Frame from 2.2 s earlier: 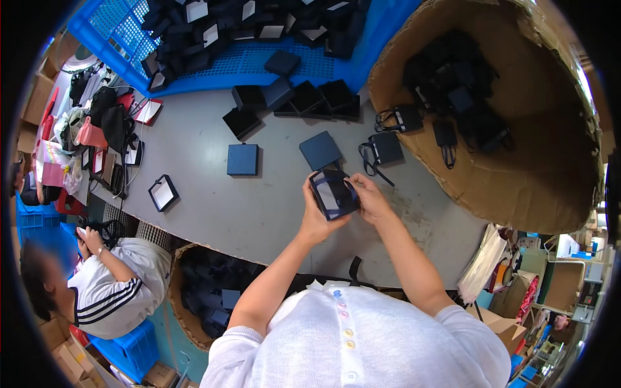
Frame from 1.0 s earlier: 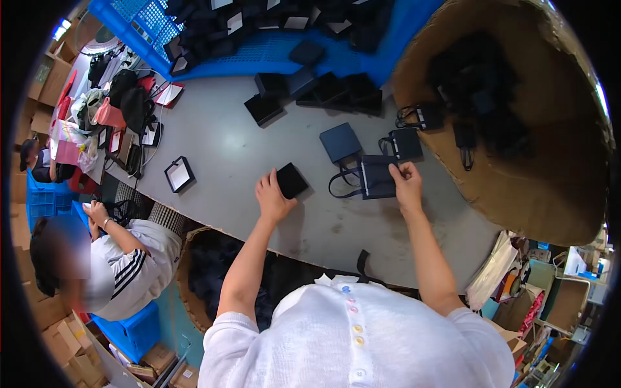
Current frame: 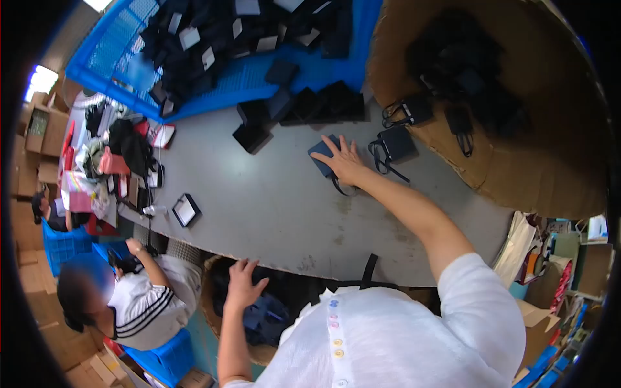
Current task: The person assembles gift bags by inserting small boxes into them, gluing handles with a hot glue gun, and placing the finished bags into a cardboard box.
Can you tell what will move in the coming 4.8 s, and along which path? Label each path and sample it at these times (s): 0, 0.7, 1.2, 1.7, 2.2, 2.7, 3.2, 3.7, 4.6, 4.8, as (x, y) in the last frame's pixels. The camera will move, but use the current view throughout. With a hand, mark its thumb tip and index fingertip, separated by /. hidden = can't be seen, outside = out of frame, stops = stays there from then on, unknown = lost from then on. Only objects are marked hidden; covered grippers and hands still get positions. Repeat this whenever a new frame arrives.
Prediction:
navy gift bag with ribbon handles: (327, 155) (337, 232) (333, 207) (361, 178) (373, 180) (355, 185) (309, 256) hidden hidden hidden
small navy box with black insert: (251, 137) (251, 137) (251, 137) (250, 136) (264, 163) (322, 191) hidden hidden hidden hidden
navy gift bag with ribbon handles: (396, 144) (396, 144) (396, 144) (396, 144) (396, 144) (396, 144) (396, 144) (324, 237) outside outside
navy ribbon handle: (393, 171) (393, 171) (393, 171) (393, 171) (393, 171) (393, 171) (393, 171) (280, 221) outside outside
left hand: (268, 281)/(259, 261) (347, 252)/(327, 205) (345, 230)/(324, 181) (259, 166)/(268, 138) (258, 177)/(263, 148) (322, 212)/(314, 169) (301, 248)/(302, 236) (306, 334)/(290, 320) outside outside
right hand: (339, 169)/(320, 151) (330, 205)/(329, 203) (343, 189)/(333, 175) (370, 160)/(366, 161) (384, 161)/(380, 161) (361, 165)/(359, 163) (345, 228)/(339, 201) (339, 220)/(312, 238) outside outside

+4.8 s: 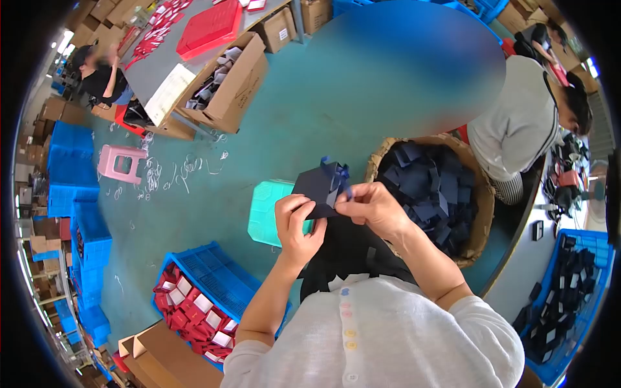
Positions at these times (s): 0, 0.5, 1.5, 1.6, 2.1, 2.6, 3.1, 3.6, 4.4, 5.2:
navy gift bag with ribbon handles: (318, 191) (339, 68) outside outside (475, 3) (505, 16) (522, 21) (542, 41) (553, 53) (551, 54)
navy ribbon handle: (340, 177) (370, 22) outside outside outside (523, 15) (527, 10) (552, 40) (567, 55) (571, 108)
left hand: (322, 212)/(315, 202) (345, 88)/(339, 68) outside outside (481, 3)/(484, 3) (504, 12)/(508, 12) (521, 18)/(524, 16) (545, 35)/(544, 35) (554, 53)/(558, 55) (553, 53)/(556, 59)
right hand: (344, 200)/(343, 206) (361, 33)/(353, 47) outside outside outside/(483, 1) (525, 23)/(518, 20) (537, 19)/(538, 17) (545, 45)/(545, 44) (566, 60)/(564, 58) (557, 99)/(556, 102)

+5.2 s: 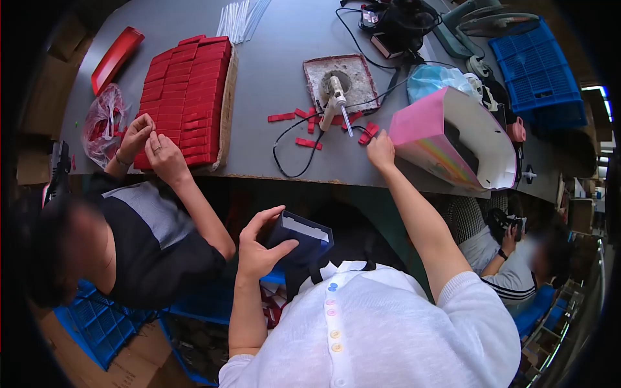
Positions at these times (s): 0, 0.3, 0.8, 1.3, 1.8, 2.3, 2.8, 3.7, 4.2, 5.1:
navy gift bag with ribbon handles: (301, 241) (302, 232) (304, 223) (306, 232) (325, 227) (331, 220) (334, 224) (350, 220) (371, 211) (371, 206)
white hot glue gun: (335, 98) (337, 97) (380, 86) (383, 178) (417, 126) (412, 175) (412, 181) (400, 157) (416, 160) (410, 154)
left hand: (299, 243)/(287, 209) (300, 234)/(284, 201) (299, 223)/(281, 189) (308, 237)/(283, 182) (330, 214)/(270, 148) (335, 213)/(260, 136) (341, 224)/(259, 135) (355, 214)/(248, 152) (253, 179)/(278, 158) (295, 180)/(300, 166)
right hand: (377, 137)/(380, 135) (323, 114)/(338, 112) (369, 96)/(369, 94) (402, 193)/(368, 176) (434, 121)/(401, 131) (432, 184)/(403, 170) (429, 198)/(421, 199) (378, 212)/(374, 169) (391, 199)/(397, 173) (393, 192)/(395, 165)

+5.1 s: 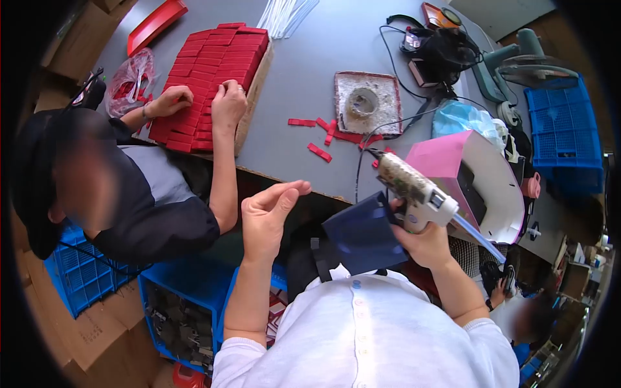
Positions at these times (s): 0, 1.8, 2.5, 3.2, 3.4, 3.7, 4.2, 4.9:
navy gift bag with ribbon handles: (365, 235) hidden (333, 266) (344, 279) (343, 279) (342, 278) (344, 277) (333, 264)
white hot glue gun: (417, 192) (482, 273) (482, 271) (478, 267) (475, 269) (476, 267) (477, 263) (456, 159)
right hand: (390, 226)/(399, 200) (456, 290)/(447, 276) (460, 290)/(449, 273) (449, 279)/(441, 273) (447, 280)/(442, 273) (449, 277)/(444, 272) (455, 279)/(437, 259) (459, 165)/(428, 162)

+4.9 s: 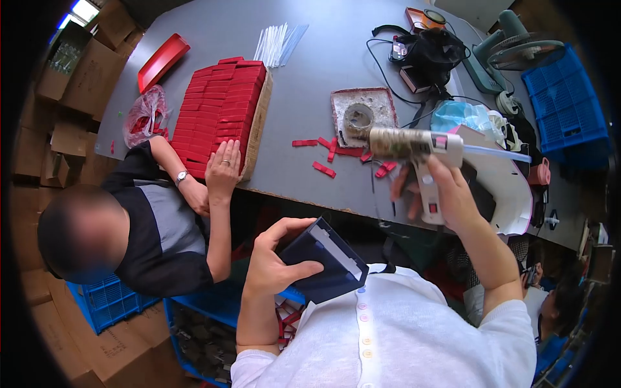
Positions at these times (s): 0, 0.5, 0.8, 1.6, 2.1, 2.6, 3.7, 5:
navy gift bag with ribbon handles: (323, 262) (291, 269) (284, 272) (305, 276) (336, 285) (339, 285) (342, 278) (339, 279)
navy ribbon handle: (417, 115) (417, 115) (408, 134) (357, 230) (402, 300) (397, 296) (395, 285) (396, 283)
white hot glue gun: (419, 153) (368, 122) (371, 123) (347, 142) stops
left hand: (327, 268)/(317, 222) (291, 272)/(279, 238) (282, 273)/(274, 241) (306, 280)/(306, 240) (336, 295)/(339, 244) (340, 299)/(342, 247) (343, 290)/(341, 239) (343, 288)/(343, 241)
right hand: (429, 159)/(404, 162) (376, 110)/(370, 124) (381, 123)/(381, 144) (392, 198)/(386, 204) (386, 301)/(393, 297) (383, 298)/(389, 294) (380, 287)/(385, 277) (391, 257)/(398, 280)

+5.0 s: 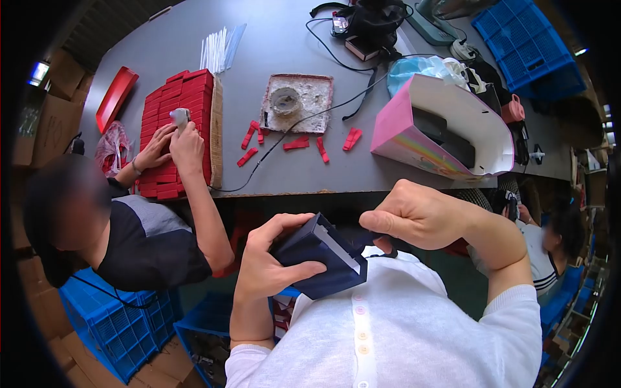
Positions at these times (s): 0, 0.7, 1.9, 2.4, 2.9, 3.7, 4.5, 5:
navy gift bag with ribbon handles: (320, 258) (326, 260) (334, 263) (335, 261) (330, 255) (327, 240) (482, 272) (528, 296)
navy ribbon handle: (369, 241) (359, 228) (360, 226) (360, 221) (361, 230) (364, 183) (505, 247) hidden
left hand: (327, 267)/(314, 217) (333, 274)/(324, 219) (341, 277)/(333, 221) (340, 274)/(330, 219) (334, 267)/(318, 209) (329, 245)/(315, 193) (487, 275)/(484, 236) (528, 300)/(534, 276)
right hand: (365, 218)/(383, 243) (345, 236)/(367, 239) (351, 234)/(361, 226) (347, 233)/(354, 226) (374, 257)/(386, 248) (496, 129)/(477, 143) (522, 278)/(529, 274) (540, 307)/(544, 299)

